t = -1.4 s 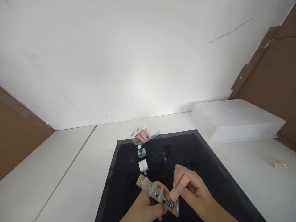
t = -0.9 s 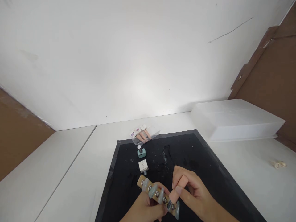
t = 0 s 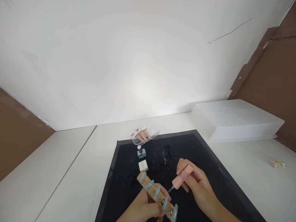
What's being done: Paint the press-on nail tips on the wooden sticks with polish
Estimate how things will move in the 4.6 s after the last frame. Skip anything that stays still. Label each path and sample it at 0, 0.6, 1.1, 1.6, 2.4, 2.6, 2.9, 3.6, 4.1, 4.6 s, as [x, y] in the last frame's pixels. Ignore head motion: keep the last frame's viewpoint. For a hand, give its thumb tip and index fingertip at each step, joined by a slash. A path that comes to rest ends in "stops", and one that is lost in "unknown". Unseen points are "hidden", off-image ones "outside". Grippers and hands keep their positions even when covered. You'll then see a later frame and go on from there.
wooden holder with press-on nail tips: [157, 195] [155, 193] [154, 192] [153, 185] [154, 186] [154, 188] [154, 190] [155, 190] stops
pink-handled nail polish brush: [182, 178] [184, 178] [186, 178] [187, 187] [188, 186] [186, 183] [187, 179] [185, 181] [186, 180] [182, 186]
left hand: [165, 215]/[168, 200] [164, 209]/[166, 196] [163, 204]/[164, 193] [160, 196]/[162, 188] [162, 198]/[164, 189] [164, 200]/[165, 190] [163, 200]/[165, 191] [164, 204]/[166, 193] [165, 202]/[165, 191] [168, 204]/[168, 194]
right hand: [182, 168]/[179, 178] [176, 174]/[182, 188] [180, 176]/[175, 190] [172, 186]/[178, 199] [174, 186]/[181, 206] [174, 181]/[182, 203] [176, 176]/[185, 198] [173, 176]/[183, 198] [174, 176]/[179, 199] [170, 186]/[174, 201]

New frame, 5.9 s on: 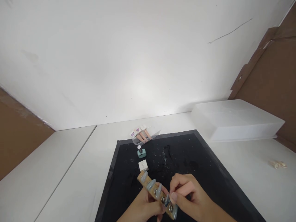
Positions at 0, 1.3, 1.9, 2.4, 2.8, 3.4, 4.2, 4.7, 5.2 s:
pink-handled nail polish brush: [181, 191] [183, 185] [185, 186] [183, 186] [181, 188] [179, 187] [179, 183] [181, 181] [180, 190]
left hand: [167, 210]/[169, 199] [166, 213]/[167, 198] [166, 204]/[164, 193] [166, 198]/[164, 188] [167, 197]/[165, 188] [169, 197]/[166, 188] [167, 199]/[165, 188] [167, 199]/[165, 188] [168, 195]/[165, 190]
right hand: [169, 191]/[176, 210] [172, 180]/[181, 203] [174, 179]/[189, 203] [172, 179]/[186, 201] [171, 187]/[178, 200] [171, 186]/[174, 196] [172, 182]/[174, 194] [172, 176]/[175, 190] [169, 189]/[171, 206]

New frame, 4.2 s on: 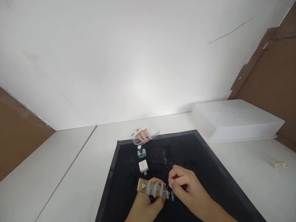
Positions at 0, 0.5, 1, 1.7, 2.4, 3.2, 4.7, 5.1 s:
wooden holder with press-on nail tips: [155, 189] [155, 190] [155, 188] [156, 189] [156, 192] [158, 193] [159, 197] [159, 198]
pink-handled nail polish brush: [179, 181] [180, 179] [179, 187] [177, 188] [180, 181] [178, 185] [178, 185] [180, 179]
left hand: [167, 197]/[164, 187] [167, 197]/[164, 187] [167, 193]/[165, 188] [168, 198]/[166, 191] [168, 201]/[165, 190] [163, 199]/[168, 192] [168, 216]/[168, 204] [166, 220]/[170, 206]
right hand: [172, 180]/[174, 191] [172, 174]/[174, 188] [168, 187]/[171, 203] [169, 188]/[170, 198] [171, 176]/[172, 194] [168, 184]/[171, 196] [168, 183]/[171, 200] [172, 174]/[176, 194]

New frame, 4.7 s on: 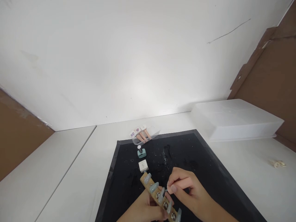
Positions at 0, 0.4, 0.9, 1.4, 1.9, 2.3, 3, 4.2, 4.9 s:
pink-handled nail polish brush: [179, 185] [181, 180] [179, 187] [182, 177] [180, 192] [177, 190] [180, 184] [180, 179] [176, 191]
left hand: [169, 217]/[169, 205] [167, 221]/[171, 207] [170, 215]/[167, 202] [168, 219]/[171, 206] [174, 204]/[168, 198] [173, 207]/[168, 197] [172, 209]/[168, 199] [166, 207]/[166, 198] outside/[174, 212]
right hand: [168, 183]/[172, 201] [172, 174]/[177, 195] [168, 187]/[168, 199] [172, 172]/[176, 191] [171, 193]/[168, 201] [167, 190]/[167, 198] [171, 179]/[175, 200] [172, 175]/[175, 194] [167, 197]/[163, 193]

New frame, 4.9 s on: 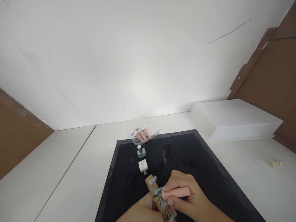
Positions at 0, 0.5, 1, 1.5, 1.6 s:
pink-handled nail polish brush: [175, 193] [176, 187] [180, 182] [177, 187] [177, 188]
left hand: outside/[173, 213] outside/[172, 215] outside/[170, 217] [174, 220]/[178, 214] outside/[180, 217]
right hand: [166, 198]/[162, 195] [167, 185]/[166, 191] [171, 178]/[172, 195] [167, 188]/[164, 192] [167, 187]/[164, 192]

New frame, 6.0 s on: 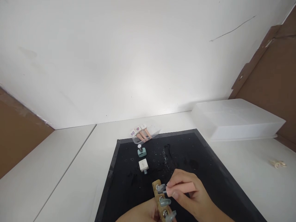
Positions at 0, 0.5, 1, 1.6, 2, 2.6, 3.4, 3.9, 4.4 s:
wooden holder with press-on nail tips: hidden hidden [162, 204] [153, 193] [146, 187] [143, 188] [144, 192] [147, 188] [147, 189]
pink-handled nail polish brush: [179, 189] [183, 181] [181, 179] [185, 174] [187, 184] [186, 189] [183, 197] stops
right hand: [170, 189]/[167, 193] [175, 177]/[176, 196] [174, 175]/[175, 193] [175, 171]/[169, 180] [178, 182]/[172, 188] [179, 182]/[174, 204] [169, 190]/[171, 210] [170, 189]/[174, 211] [170, 186]/[175, 211]

